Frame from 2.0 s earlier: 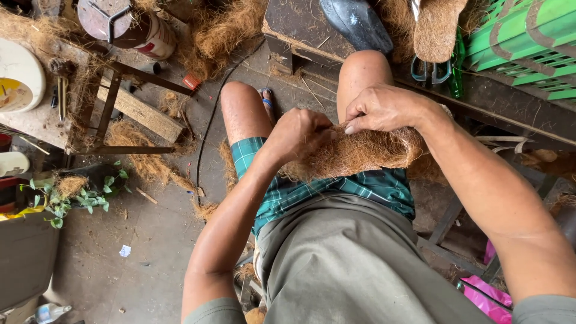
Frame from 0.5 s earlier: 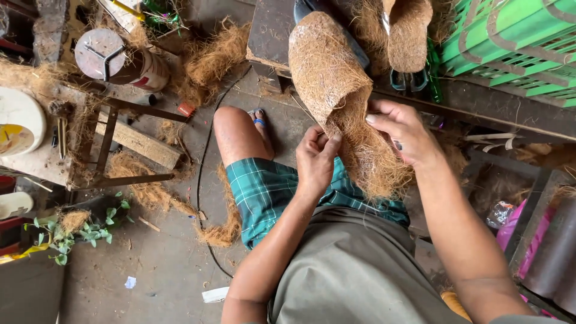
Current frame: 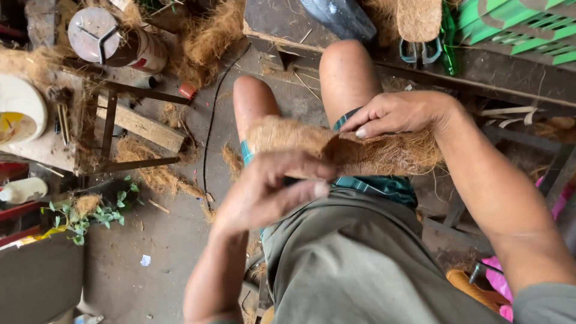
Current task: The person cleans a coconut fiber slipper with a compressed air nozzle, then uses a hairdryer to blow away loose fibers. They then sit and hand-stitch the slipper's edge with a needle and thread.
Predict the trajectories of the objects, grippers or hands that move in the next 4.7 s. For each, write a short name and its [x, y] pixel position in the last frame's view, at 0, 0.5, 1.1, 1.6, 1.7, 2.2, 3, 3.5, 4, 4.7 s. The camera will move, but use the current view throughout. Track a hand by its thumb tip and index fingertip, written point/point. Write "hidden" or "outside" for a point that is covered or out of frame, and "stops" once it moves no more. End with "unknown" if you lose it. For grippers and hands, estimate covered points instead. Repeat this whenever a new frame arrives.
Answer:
brown coconut fiber slipper: [342, 151] [349, 161] [357, 157] [352, 157] [351, 156] [351, 153] [347, 155] [353, 155] stops
left hand: [332, 190]/[337, 176] [339, 133]/[339, 137] [351, 142]/[346, 137] [351, 134]/[346, 136] [350, 133]/[346, 134] [348, 132]/[344, 135] [337, 118]/[338, 127] [346, 139]/[346, 136] [345, 138]/[342, 134] [356, 134]/[349, 137]
right hand: [359, 133]/[339, 134] [366, 142]/[355, 139] [371, 128]/[362, 129] [375, 134]/[365, 127] [376, 132]/[366, 127] [386, 111]/[385, 118] [366, 134]/[364, 130] [365, 131]/[364, 130] [378, 126]/[385, 132] [369, 129]/[368, 130]

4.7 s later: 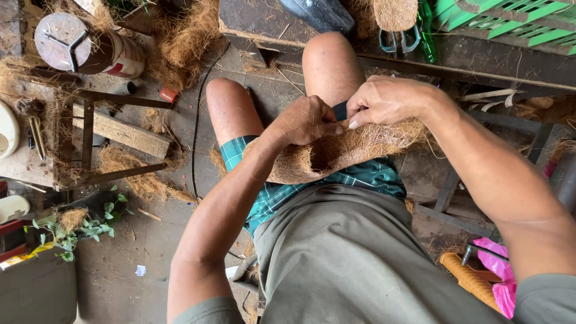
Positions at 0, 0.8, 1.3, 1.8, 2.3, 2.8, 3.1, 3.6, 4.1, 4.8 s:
brown coconut fiber slipper: [342, 149] [340, 146] [332, 125] [325, 113] [321, 112] [318, 111] [318, 114] [314, 119] [313, 120] [323, 112]
left hand: [341, 130]/[335, 133] [332, 128]/[333, 132] [325, 114]/[308, 120] [328, 85]/[324, 79] [310, 53]/[310, 42] [306, 49]/[299, 31] [302, 51]/[301, 40] [296, 61]/[302, 49] [307, 61]/[291, 37] [323, 75]/[333, 82]
right hand: [355, 124]/[354, 124] [351, 121]/[347, 122] [363, 56]/[359, 45] [345, 61]/[351, 61] [339, 42]/[344, 49] [335, 34]/[334, 18] [335, 35]/[335, 13] [333, 49]/[327, 36] [335, 81]/[314, 72] [352, 28]/[344, 15]

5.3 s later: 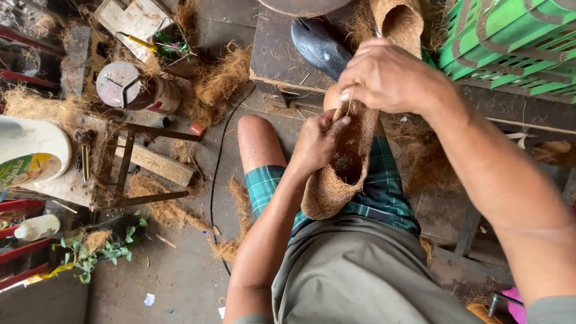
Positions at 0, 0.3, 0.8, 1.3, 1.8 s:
brown coconut fiber slipper: [344, 151] [350, 144] [339, 126] [334, 129] [343, 130]
left hand: [350, 119]/[338, 135] [349, 120]/[336, 137] [324, 107]/[332, 119] [328, 133]/[327, 133] [334, 134]/[336, 133]
right hand: [340, 98]/[335, 88] [357, 84]/[354, 69] [343, 110]/[356, 120] [341, 125]/[366, 128] [354, 92]/[382, 105]

